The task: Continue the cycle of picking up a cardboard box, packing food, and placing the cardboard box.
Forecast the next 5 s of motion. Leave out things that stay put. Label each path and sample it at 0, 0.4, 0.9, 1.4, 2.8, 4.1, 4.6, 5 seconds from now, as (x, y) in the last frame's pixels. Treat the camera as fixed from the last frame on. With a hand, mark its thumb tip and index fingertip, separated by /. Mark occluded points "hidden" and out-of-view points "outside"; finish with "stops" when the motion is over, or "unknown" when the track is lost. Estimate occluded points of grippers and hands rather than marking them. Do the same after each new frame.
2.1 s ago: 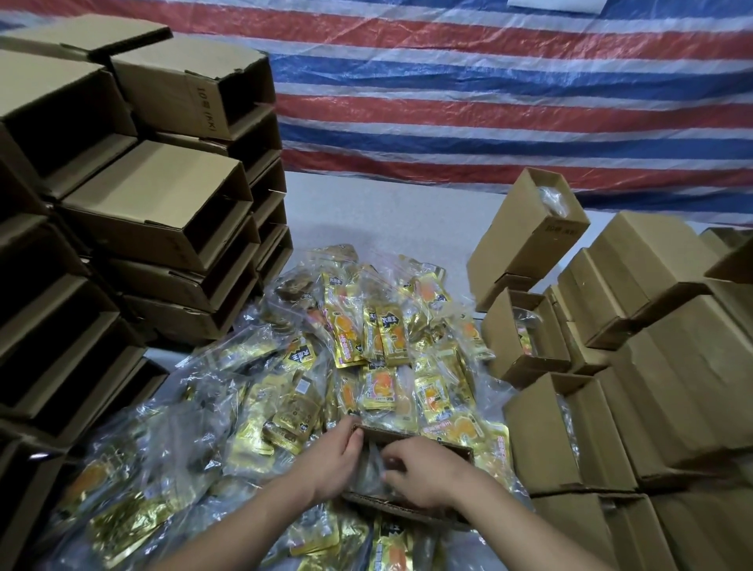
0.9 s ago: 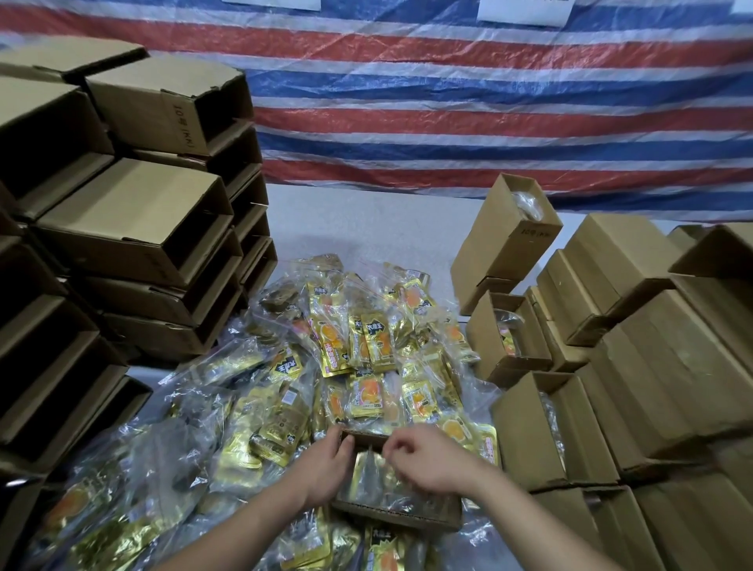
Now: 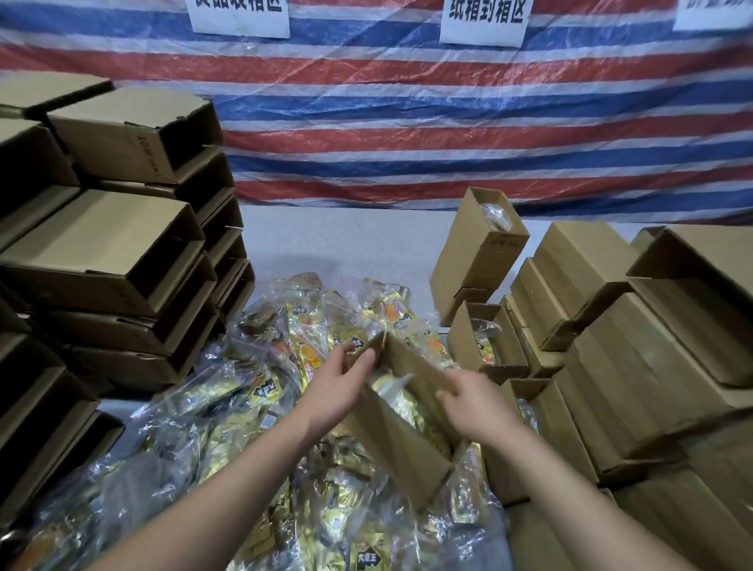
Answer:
open cardboard box: (402, 418) (474, 323) (540, 272) (539, 281) (509, 298) stops
clear bag of gold snack packets: (404, 403) (462, 332) (518, 273) (518, 284) (526, 276) stops
open cardboard box: hidden hidden hidden hidden hidden outside outside (36, 236)
left hand: (373, 346)/(356, 336) (458, 334)/(424, 308) (505, 280)/(493, 284) (511, 290)/(506, 299) (456, 275)/(452, 294) outside outside (52, 123)/(78, 126)
right hand: (437, 388)/(432, 386) (500, 324)/(498, 331) (556, 281)/(544, 278) (555, 297)/(551, 279) (495, 263)/(486, 260) (127, 171)/(131, 155) (14, 162)/(16, 134) (84, 126)/(51, 111)

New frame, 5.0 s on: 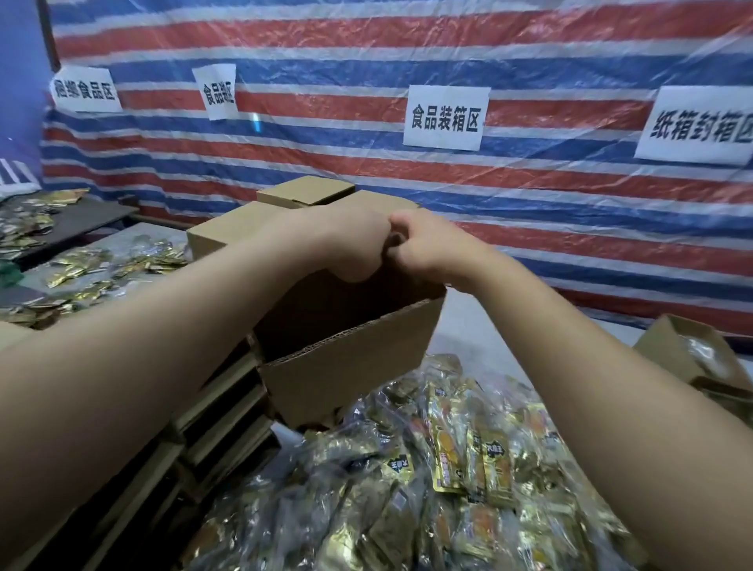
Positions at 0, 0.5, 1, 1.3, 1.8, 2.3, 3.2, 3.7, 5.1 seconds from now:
open cardboard box: (347, 324) (534, 563) outside outside outside stops
clear bag of gold snack packets: hidden (404, 534) (404, 534) (404, 534) (398, 525) (394, 528) (406, 518) (548, 483) outside
left hand: (368, 245)/(376, 245) (495, 473)/(486, 480) (490, 570)/outside (477, 527)/(471, 535) (416, 521)/(393, 496) (402, 555)/(385, 506) (397, 537)/(395, 492) (550, 496)/(538, 433) outside
right hand: (386, 250)/(368, 236) (583, 506)/(580, 511) outside outside (535, 555)/(538, 557) (535, 561)/(537, 558) (516, 547)/(512, 558) (543, 456)/(515, 440) outside

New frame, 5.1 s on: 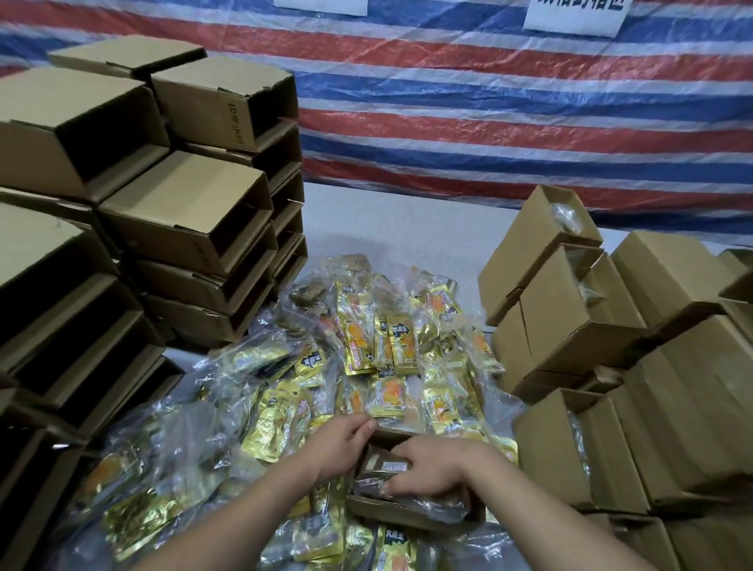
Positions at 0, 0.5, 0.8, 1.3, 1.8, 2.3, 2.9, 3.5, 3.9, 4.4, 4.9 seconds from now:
clear bag of gold snack packets: (406, 483) (393, 487) (389, 490) (390, 489) (404, 487) stops
clear bag of gold snack packets: (279, 424) (279, 424) (279, 424) (279, 424) (279, 424) (274, 432) (277, 430) (283, 429) (315, 376) (379, 340) (433, 345)
left hand: (376, 422)/(377, 439) (374, 424)/(374, 444) (373, 428)/(376, 444) (372, 428)/(375, 446) (370, 427)/(375, 433) (296, 420)/(265, 395) (279, 438)/(280, 394) (296, 440)/(284, 407) (351, 387)/(361, 362) (386, 282)/(409, 312) (411, 270)/(432, 306)
right hand: (382, 487)/(388, 476) (387, 485)/(390, 468) (389, 500)/(397, 509) (398, 483)/(411, 491) (410, 406)/(419, 431) (415, 409)/(427, 438) (419, 402)/(429, 428) (393, 394)/(401, 417) (335, 398)/(317, 311) (370, 388)/(383, 282) (404, 346)/(437, 306)

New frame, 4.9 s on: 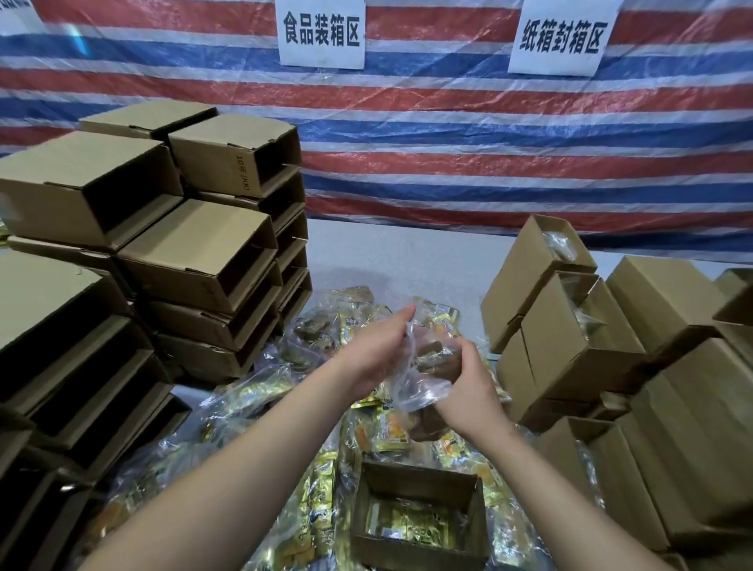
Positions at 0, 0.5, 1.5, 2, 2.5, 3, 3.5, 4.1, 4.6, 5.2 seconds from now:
open cardboard box: (419, 518) (419, 518) (419, 518) (418, 521) (415, 524) (411, 524) (417, 527) (435, 483) (530, 432) (658, 433)
clear bag of gold snack packets: (426, 379) (437, 393) (433, 429) (392, 514) (388, 518) (397, 519) (417, 523) (445, 482) (549, 442) (680, 435)
left hand: (411, 305)/(433, 339) (435, 359)/(428, 370) (383, 446)/(380, 436) (376, 462)/(381, 471) (372, 467)/(376, 474) (369, 465)/(372, 475) (373, 465)/(376, 476) (404, 417)/(390, 409) (566, 416)/(497, 380) (640, 409)/(601, 378)
right hand: (407, 379)/(439, 338) (409, 390)/(459, 322) (417, 464)/(415, 425) (390, 539)/(385, 507) (365, 527)/(368, 552) (398, 491)/(404, 517) (418, 474)/(415, 445) (460, 442)/(460, 444) (571, 411)/(569, 424) (725, 422)/(719, 412)

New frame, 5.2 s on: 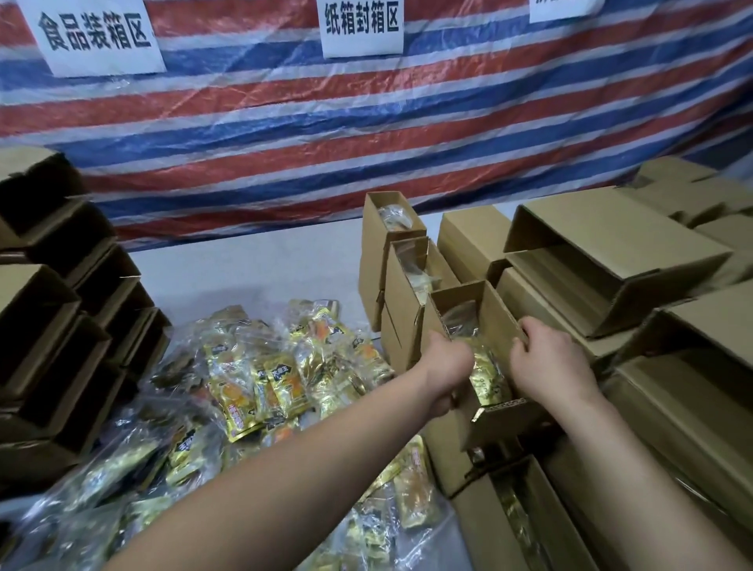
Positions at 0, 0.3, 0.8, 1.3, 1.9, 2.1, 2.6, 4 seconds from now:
open cardboard box: (482, 363) (488, 375) (484, 375) (485, 379) (509, 380) stops
left hand: (459, 349)/(434, 330) (474, 359)/(452, 345) (479, 358)/(451, 352) (485, 362)/(457, 359) (368, 328)/(384, 335) (285, 337)/(301, 347) (192, 348)/(214, 351) outside
right hand: (517, 337)/(517, 329) (525, 354)/(524, 333) (510, 358)/(525, 341) (507, 358)/(523, 336) (411, 327)/(413, 321) (322, 330)/(321, 324) (244, 327)/(242, 321) outside

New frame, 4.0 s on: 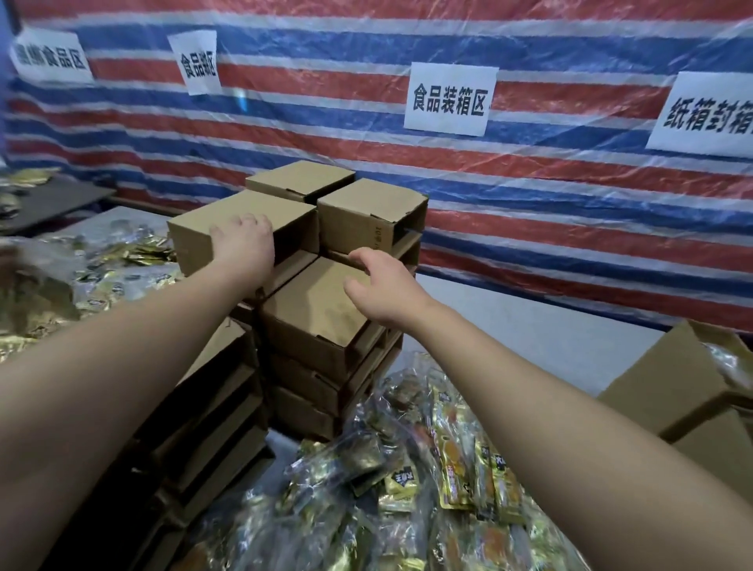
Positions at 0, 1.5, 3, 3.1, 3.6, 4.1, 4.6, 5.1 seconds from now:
open cardboard box: (245, 241) outside outside outside outside outside outside outside
clear bag of gold snack packets: (499, 485) (499, 485) (501, 460) (504, 459) (545, 447) (600, 450) (643, 527) outside
left hand: (258, 251)/(258, 221) outside (514, 492)/(478, 443) (513, 491)/(489, 457) (553, 471)/(524, 430) (608, 516)/(627, 479) (570, 533)/(560, 510) outside
right hand: (346, 276)/(348, 249) outside outside outside (583, 482)/(611, 466) (557, 444)/(593, 414) (613, 500)/(618, 469) outside

